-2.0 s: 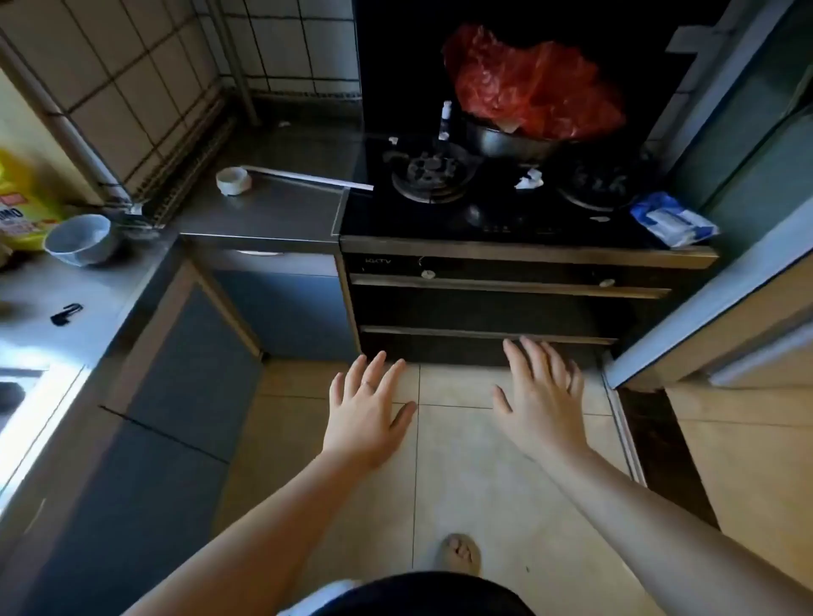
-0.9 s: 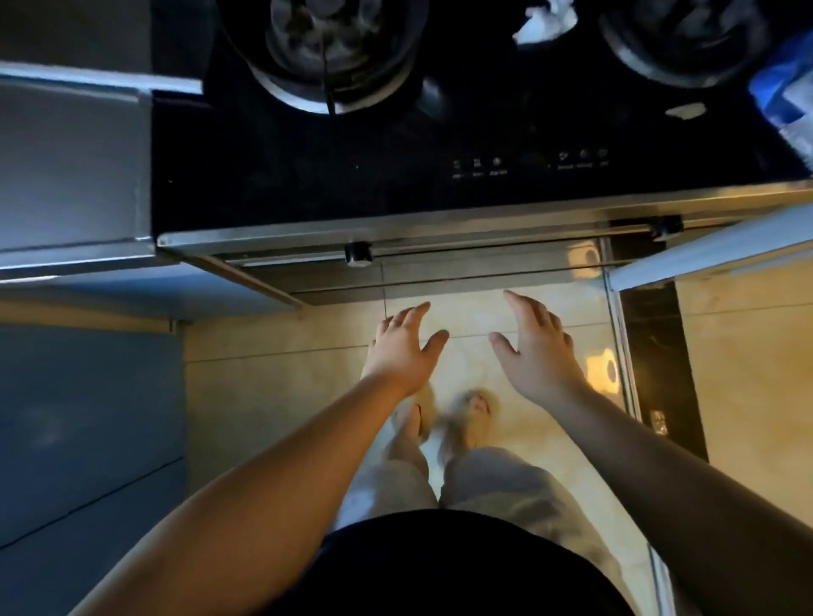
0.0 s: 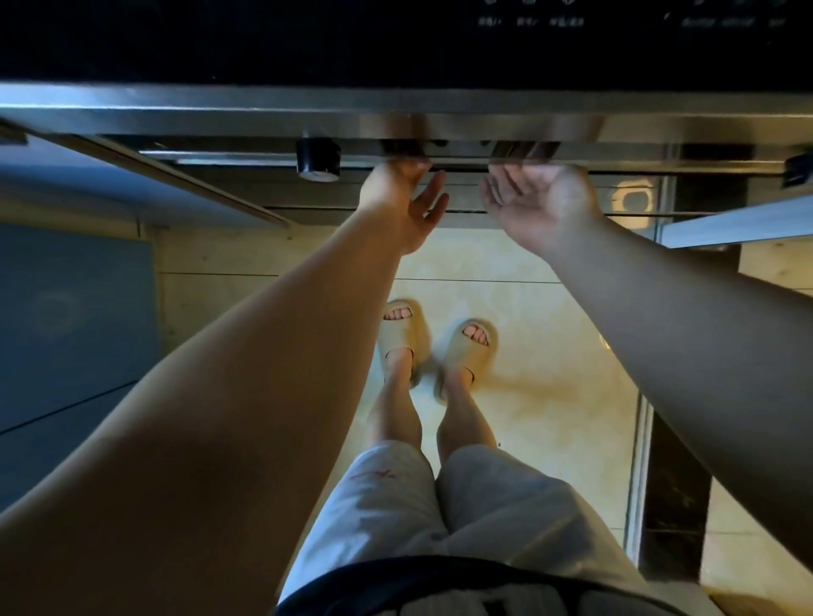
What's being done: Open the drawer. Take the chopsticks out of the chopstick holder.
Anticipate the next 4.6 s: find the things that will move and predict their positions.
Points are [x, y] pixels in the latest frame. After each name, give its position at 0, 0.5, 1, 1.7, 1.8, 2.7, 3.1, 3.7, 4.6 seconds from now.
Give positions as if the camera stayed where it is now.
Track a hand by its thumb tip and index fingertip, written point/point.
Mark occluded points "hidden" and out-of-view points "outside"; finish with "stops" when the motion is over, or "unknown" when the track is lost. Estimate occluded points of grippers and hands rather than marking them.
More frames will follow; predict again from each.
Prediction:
steel drawer with black front: [464, 180] [474, 170] [510, 217] [509, 285] [511, 284] [488, 249] [488, 249] hidden hidden
left hand: [418, 170]/[427, 160] [427, 184]/[430, 182] [416, 289]/[427, 277] [417, 407]/[423, 398] [417, 406]/[425, 396] [242, 519]/[173, 443] outside outside outside
right hand: [507, 183]/[508, 163] [515, 197]/[508, 171] [515, 299]/[504, 269] [519, 413]/[497, 388] [524, 409]/[499, 389] [303, 493]/[262, 376] outside outside outside

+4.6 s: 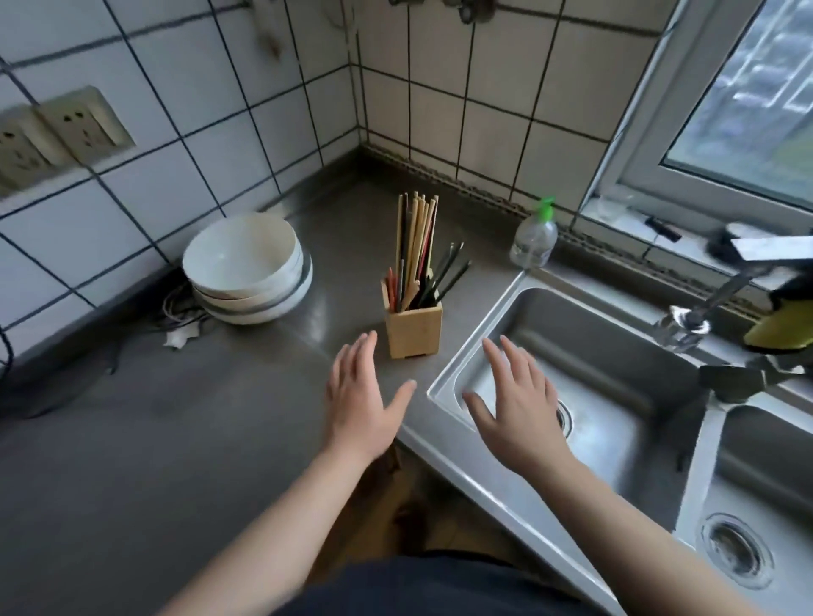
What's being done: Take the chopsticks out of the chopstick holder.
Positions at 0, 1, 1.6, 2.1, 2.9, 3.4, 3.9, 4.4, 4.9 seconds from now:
bunch of bamboo and colored chopsticks: hidden [404, 240] [389, 241] [379, 231] [378, 171] [377, 105] [445, 16] [757, 239] hidden
bunch of mostly dark chopsticks: [438, 282] [426, 248] [431, 252] [445, 254] [491, 221] [548, 178] [707, 154] outside hidden
left hand: [410, 380]/[371, 332] [413, 253]/[413, 253] [399, 249]/[403, 253] [390, 221]/[404, 225] [386, 173]/[399, 170] [383, 98]/[398, 95] [456, 21]/[473, 12] [766, 219]/[792, 226] unknown
right hand: [466, 387]/[486, 338] [424, 236]/[426, 236] [437, 236]/[427, 246] [461, 235]/[455, 228] [520, 193]/[507, 178] [591, 135]/[581, 119] [793, 95]/[790, 72] outside unknown

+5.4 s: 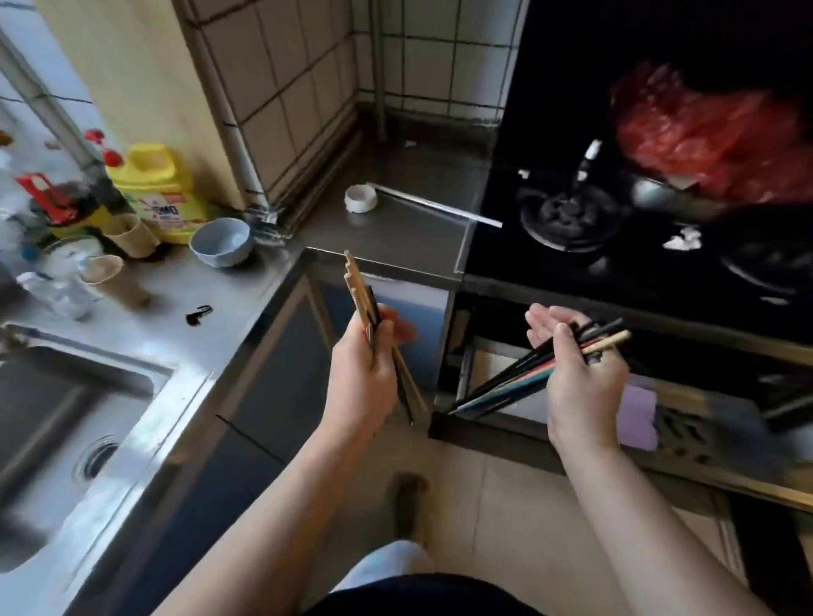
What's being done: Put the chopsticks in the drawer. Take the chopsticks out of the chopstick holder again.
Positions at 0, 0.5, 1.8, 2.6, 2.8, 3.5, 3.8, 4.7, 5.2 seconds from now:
bunch of bamboo and colored chopsticks: [384, 340] [536, 271] [528, 387] [514, 395] [514, 395] [514, 395] [514, 395] hidden hidden
bunch of mostly dark chopsticks: [540, 370] [646, 233] [574, 362] [555, 365] [555, 365] [555, 365] [555, 365] hidden hidden
left hand: [385, 322]/[400, 320] [541, 263]/[555, 265] [533, 377]/[538, 378] [519, 398]/[503, 395] [525, 398]/[505, 391] [556, 345]/[535, 324] [542, 361]/[513, 335] outside outside
right hand: [559, 326]/[548, 314] [659, 286]/[650, 273] [561, 370]/[557, 368] [545, 397]/[550, 397] [554, 395]/[556, 395] [589, 353]/[584, 332] [573, 361]/[561, 329] outside/[131, 578] outside

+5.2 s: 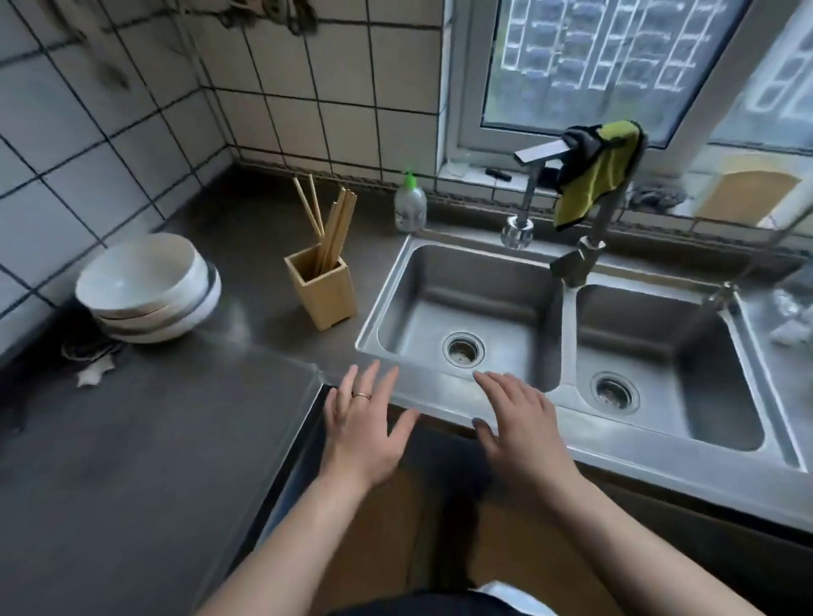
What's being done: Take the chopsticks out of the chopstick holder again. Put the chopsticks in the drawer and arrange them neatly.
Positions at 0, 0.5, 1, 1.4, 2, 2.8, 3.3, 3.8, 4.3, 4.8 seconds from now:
small bunch of bamboo chopsticks: [313, 218] [313, 218] [316, 220] [315, 223] [291, 202] [410, 136] [798, 409] outside hidden hidden
thick bunch of bamboo chopsticks: [335, 235] [335, 235] [335, 228] [336, 228] [344, 217] [534, 182] outside hidden hidden hidden
left hand: [413, 406]/[395, 363] [329, 283]/[300, 264] [333, 238]/[325, 216] [332, 236]/[332, 233] [301, 196]/[311, 204] [427, 134]/[435, 137] outside outside unknown
right hand: [476, 425]/[476, 378] [376, 284]/[379, 248] [331, 233]/[335, 223] [331, 223]/[332, 230] [354, 196]/[333, 213] [566, 150]/[528, 152] outside unknown

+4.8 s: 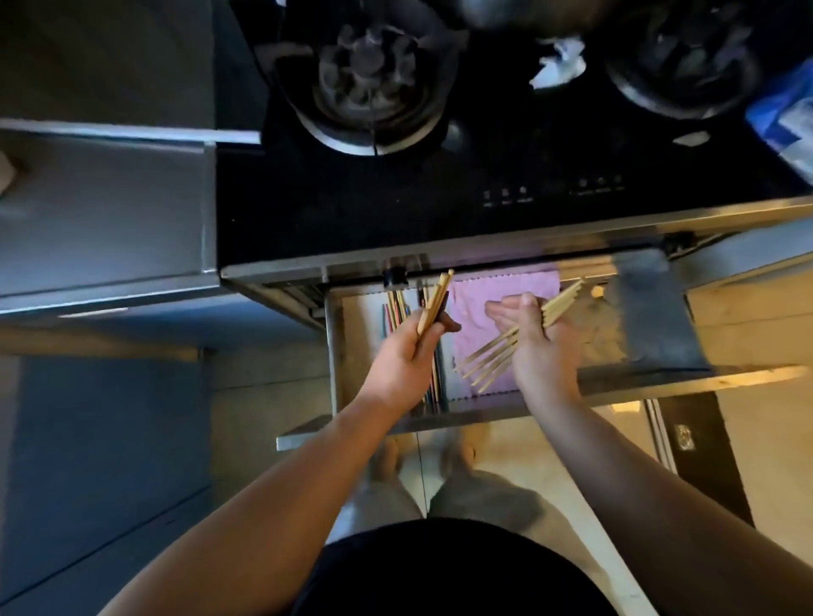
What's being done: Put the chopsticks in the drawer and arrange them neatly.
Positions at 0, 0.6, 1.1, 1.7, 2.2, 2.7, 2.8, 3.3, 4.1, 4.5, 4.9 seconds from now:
small bunch of bamboo chopsticks: [426, 324] [423, 338] [411, 341] [414, 344] [414, 344] [392, 348] [392, 347] [390, 346] [387, 348] [395, 344] [395, 345]
thick bunch of bamboo chopsticks: [521, 337] [475, 333] [445, 331] [447, 337] stops
left hand: [438, 324]/[453, 326] [430, 333]/[438, 334] [417, 347]/[415, 344] [410, 354]/[394, 343] [402, 355]/[402, 352] [398, 354]/[390, 353] [398, 354]/[389, 353] [392, 352]/[390, 354] [391, 338]/[390, 350] [401, 351]/[403, 351] [404, 350]/[402, 349]
right hand: [528, 297]/[497, 310] [465, 307]/[455, 321] [435, 326]/[435, 327] [445, 353]/[437, 343] [455, 344]/[462, 335] [456, 348]/[458, 342] [456, 347]/[459, 341] [457, 345]/[461, 337] [450, 337]/[453, 340] [434, 338]/[446, 341] [442, 337]/[447, 339]

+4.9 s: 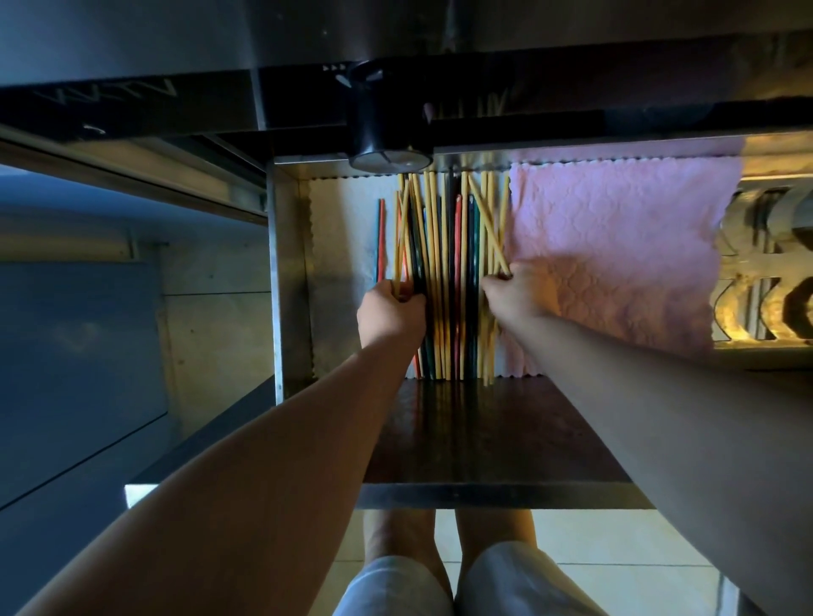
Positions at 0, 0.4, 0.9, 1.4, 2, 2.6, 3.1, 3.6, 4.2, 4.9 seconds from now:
small bunch of bamboo chopsticks: [401, 279] [399, 282] [409, 278] [396, 275] [410, 278] [409, 279] [422, 274] [423, 272] [386, 281] [366, 284]
thick bunch of bamboo chopsticks: [498, 274] [495, 275] [506, 278] [510, 276] [512, 282] [513, 283] [504, 282] [508, 281] [470, 277] [443, 276]
left hand: [415, 293]/[413, 289] [413, 296]/[413, 295] [411, 287]/[407, 284] [396, 275]/[398, 277] [425, 279]/[411, 272] [422, 284]/[414, 283] [433, 282]/[428, 286] [437, 283]/[427, 287] [388, 279]/[393, 289] [370, 287]/[379, 286]
right hand: [487, 274]/[494, 278] [473, 275]/[490, 275] [493, 275]/[493, 289] [494, 264]/[488, 281] [492, 264]/[479, 282] [490, 264]/[482, 285] [480, 264]/[472, 292] [484, 264]/[476, 291] [443, 278]/[450, 275] [434, 283]/[441, 281]

